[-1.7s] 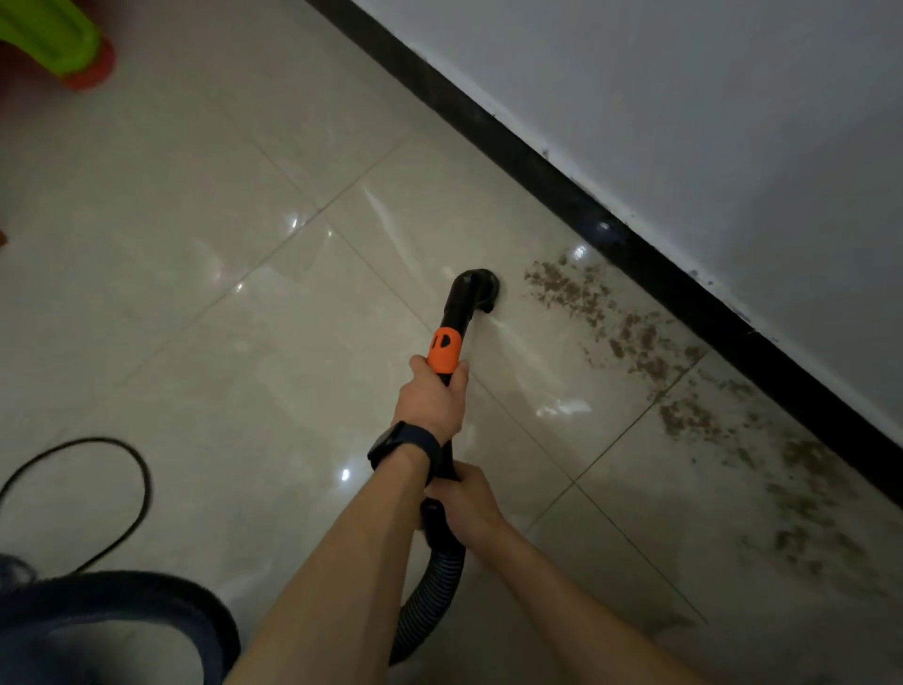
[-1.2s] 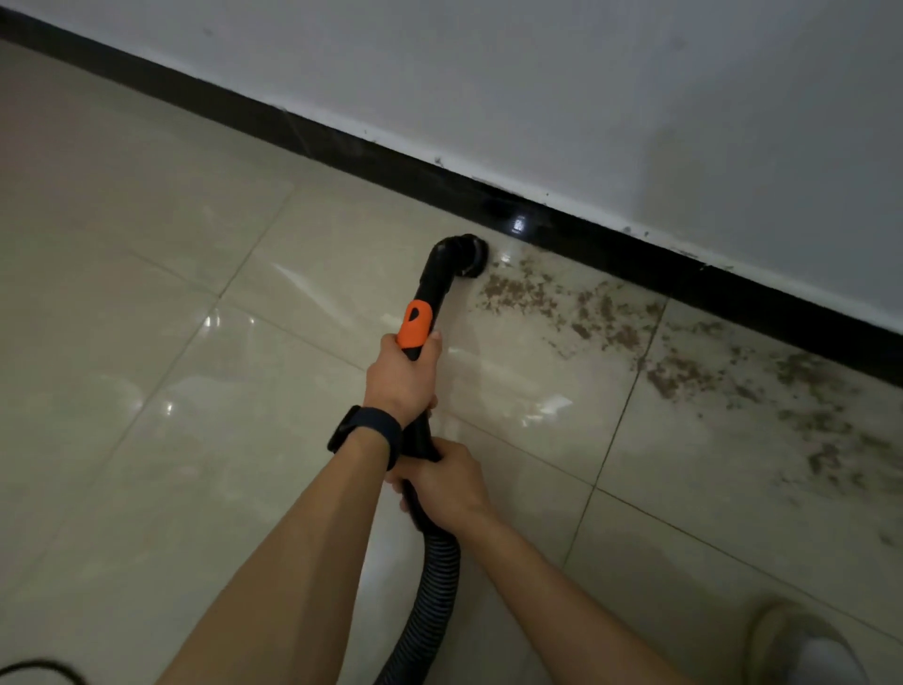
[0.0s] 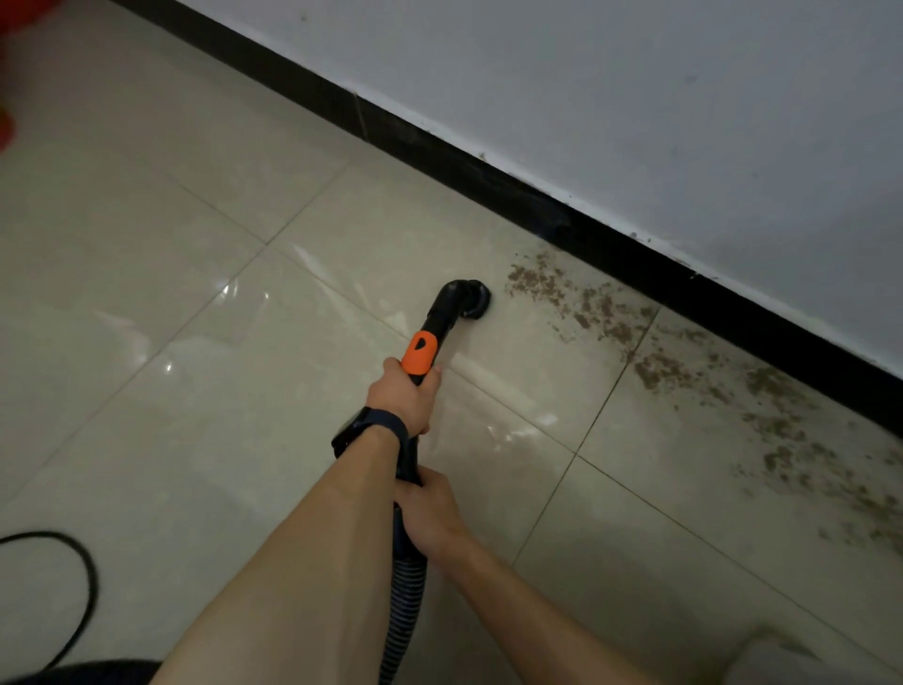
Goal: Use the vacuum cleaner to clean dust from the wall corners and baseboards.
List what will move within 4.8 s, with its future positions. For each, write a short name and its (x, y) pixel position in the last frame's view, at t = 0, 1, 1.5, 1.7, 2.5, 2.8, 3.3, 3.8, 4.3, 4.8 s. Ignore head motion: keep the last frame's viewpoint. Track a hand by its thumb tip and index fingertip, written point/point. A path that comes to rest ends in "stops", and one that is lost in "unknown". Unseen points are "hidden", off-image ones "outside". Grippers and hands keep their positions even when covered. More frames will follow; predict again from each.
black vacuum hose wand with orange collar and brush nozzle: (419, 354) (485, 273) (453, 318) (442, 349) (482, 305) (498, 288) (487, 312) (469, 361) (494, 326) (517, 301)
left hand: (436, 366)/(413, 380) (497, 284)/(471, 296) (470, 329)/(447, 341) (458, 359)/(432, 371) (499, 314)/(472, 327) (513, 299)/(486, 311) (505, 322)/(479, 335) (488, 373)/(460, 383) (511, 335)/(481, 347) (533, 312)/(503, 324)
right hand: (374, 494)/(373, 498) (449, 393)/(443, 395) (406, 447)/(405, 450) (390, 483)/(389, 492) (442, 427)/(439, 433) (462, 408)/(460, 415) (443, 436)/(444, 444) (413, 500)/(415, 505) (446, 454)/(443, 456) (473, 422)/(470, 427)

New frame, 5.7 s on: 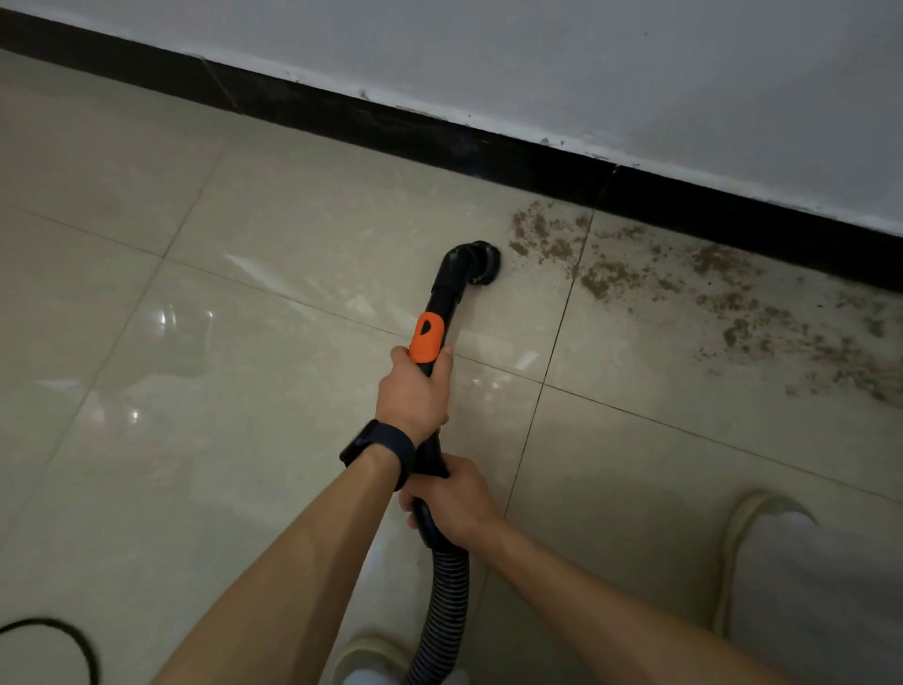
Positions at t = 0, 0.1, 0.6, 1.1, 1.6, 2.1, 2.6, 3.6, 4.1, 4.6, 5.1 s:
black vacuum hose wand with orange collar and brush nozzle: (426, 339) (433, 344) (456, 312) (465, 266) (465, 272) (465, 324) (481, 292) (488, 295) (498, 341) (499, 344) (492, 294)
left hand: (449, 344)/(427, 363) (456, 348)/(432, 368) (474, 317)/(449, 336) (486, 273)/(460, 293) (486, 279)/(462, 300) (485, 333)/(460, 351) (501, 300)/(474, 319) (507, 305)/(478, 321) (518, 352)/(484, 365) (516, 354)/(483, 369) (511, 302)/(481, 320)
right hand: (401, 497)/(406, 497) (409, 503)/(413, 504) (436, 463)/(435, 469) (443, 405)/(442, 415) (442, 413)/(444, 422) (434, 477)/(440, 481) (451, 437)/(452, 443) (442, 446)/(443, 445) (444, 502)/(446, 495) (450, 494)/(446, 498) (450, 432)/(449, 437)

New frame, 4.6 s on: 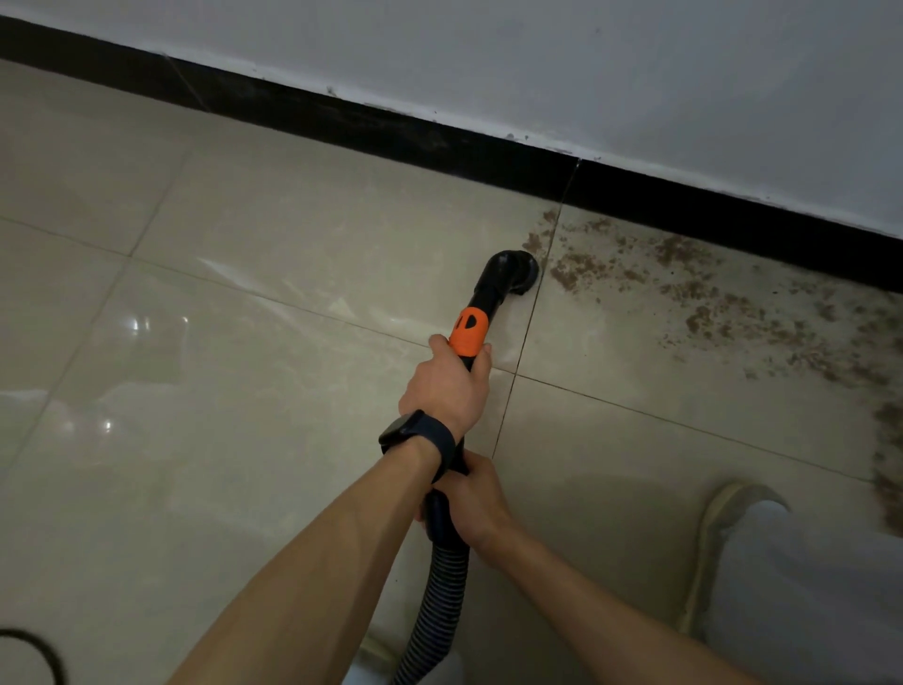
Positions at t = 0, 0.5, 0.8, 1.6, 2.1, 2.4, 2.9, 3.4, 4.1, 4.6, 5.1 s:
black vacuum hose wand with orange collar and brush nozzle: (468, 333) (460, 284) (484, 262) (476, 306) (479, 342) (485, 316) (504, 275) (511, 267) (492, 353) (499, 353) (521, 348)
left hand: (485, 342)/(455, 358) (480, 292)/(452, 311) (501, 272)/(474, 290) (495, 318)/(462, 332) (500, 352)/(467, 365) (505, 327)/(472, 342) (525, 284)/(490, 301) (531, 277)/(493, 292) (514, 365)/(482, 375) (526, 362)/(494, 378) (529, 373)/(517, 374)
right hand: (423, 482)/(419, 486) (422, 421)/(421, 427) (446, 397)/(443, 399) (428, 456)/(428, 453) (428, 500)/(432, 499) (439, 467)/(442, 469) (465, 415)/(465, 418) (470, 411)/(467, 413) (442, 509)/(446, 505) (439, 513)/(447, 510) (486, 457)/(470, 451)

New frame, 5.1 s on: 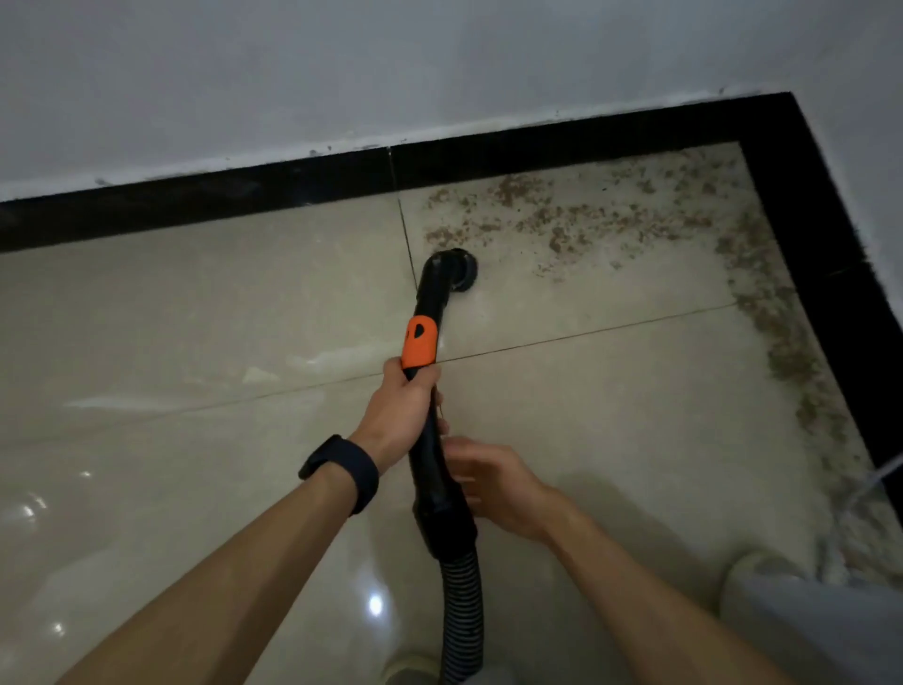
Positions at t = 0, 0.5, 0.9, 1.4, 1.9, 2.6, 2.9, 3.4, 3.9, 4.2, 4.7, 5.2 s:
black vacuum hose wand with orange collar and brush nozzle: (419, 345) (482, 358) (569, 368) (603, 378) (404, 411) (638, 341) (660, 331) (573, 347) (513, 341) (502, 334) (463, 311) (453, 272)
left hand: (437, 363)/(428, 369) (499, 389)/(472, 364) (582, 397)/(554, 352) (585, 522)/(563, 515) (421, 568)/(418, 579) (569, 439)/(552, 419) (601, 442)/(579, 423) (535, 469)/(510, 455) (503, 471)/(479, 462) (499, 464)/(474, 452) (472, 435)/(452, 427) (473, 394)/(453, 390)
right hand: (434, 458)/(422, 458) (491, 326)/(473, 350) (563, 335)/(559, 352) (588, 338)/(593, 358) (369, 394)/(386, 386) (602, 329)/(612, 330) (611, 331)/(625, 338) (530, 361)/(545, 355) (474, 361)/(489, 351) (465, 355)/(476, 346) (434, 342)/(443, 331) (427, 301)/(437, 293)

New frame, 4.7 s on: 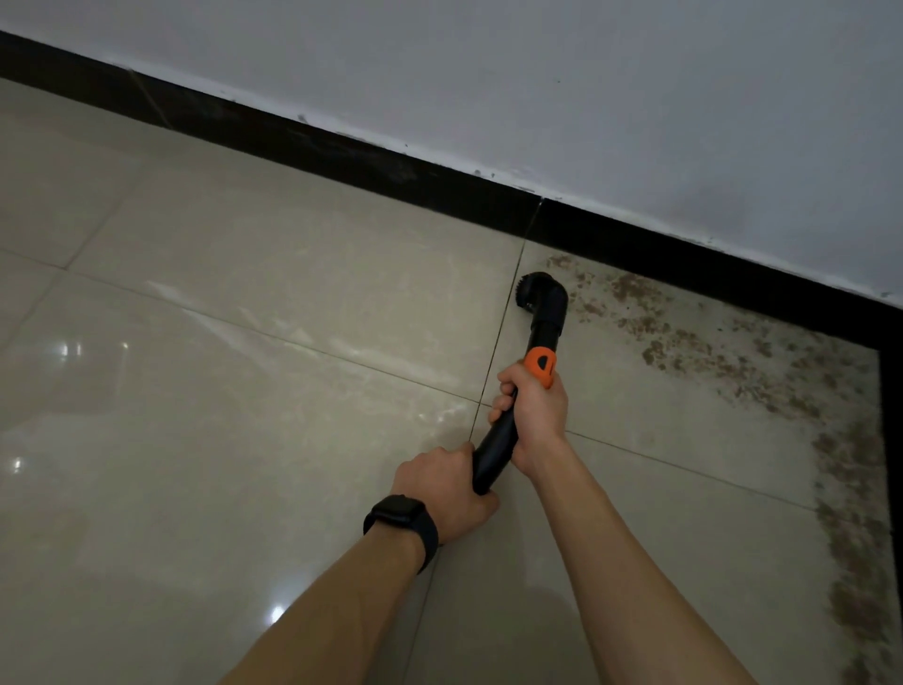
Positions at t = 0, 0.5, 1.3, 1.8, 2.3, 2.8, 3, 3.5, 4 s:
black vacuum hose wand with orange collar and brush nozzle: (539, 367) (547, 328) (534, 353) (580, 388) (581, 346) (573, 326) (559, 319) (518, 313) (551, 406)
left hand: (488, 490)/(471, 471) (507, 450)/(490, 436) (496, 491)/(475, 472) (519, 519)/(500, 491) (527, 467)/(510, 445) (517, 437)/(508, 401) (503, 430)/(494, 388) (483, 437)/(477, 380) (472, 514)/(476, 446)
right hand: (498, 382)/(511, 376) (509, 342)/(521, 340) (500, 362)/(513, 360) (532, 397)/(545, 393) (538, 359)/(551, 356) (533, 339)/(542, 336) (519, 331)/(529, 328) (486, 327)/(494, 326) (512, 404)/(520, 407)

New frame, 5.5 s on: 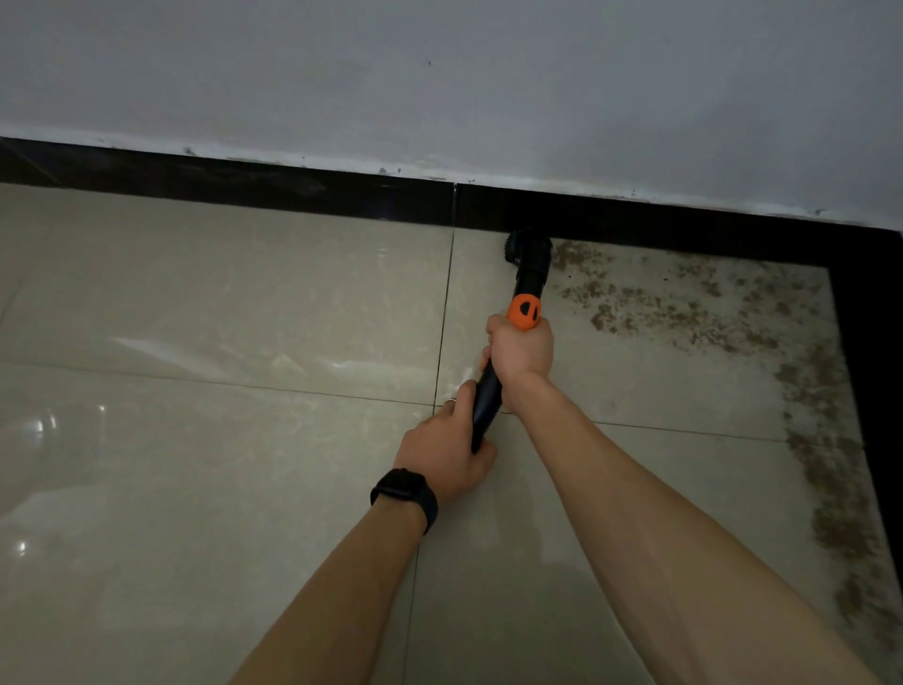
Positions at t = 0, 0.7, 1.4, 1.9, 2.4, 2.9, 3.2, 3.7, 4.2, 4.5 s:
black vacuum hose wand with orange collar and brush nozzle: (523, 314) (539, 383) (665, 435) (686, 428) (589, 398) (571, 363) (566, 340) (540, 310) (538, 312) (566, 311)
left hand: (484, 437)/(473, 387) (471, 499)/(469, 443) (567, 538)/(575, 483) (582, 524)/(588, 474) (509, 505)/(509, 457) (504, 476)/(501, 427) (506, 454)/(501, 410) (492, 430)/(485, 389) (491, 430)/(484, 391) (514, 425)/(507, 387)
right hand: (492, 327)/(503, 324) (504, 386)/(516, 388) (615, 430)/(623, 433) (629, 423)/(642, 429) (542, 401)/(554, 401) (526, 375)/(539, 374) (522, 354)/(536, 350) (501, 327)/(510, 322) (504, 325)/(508, 325) (530, 323)/(533, 321)

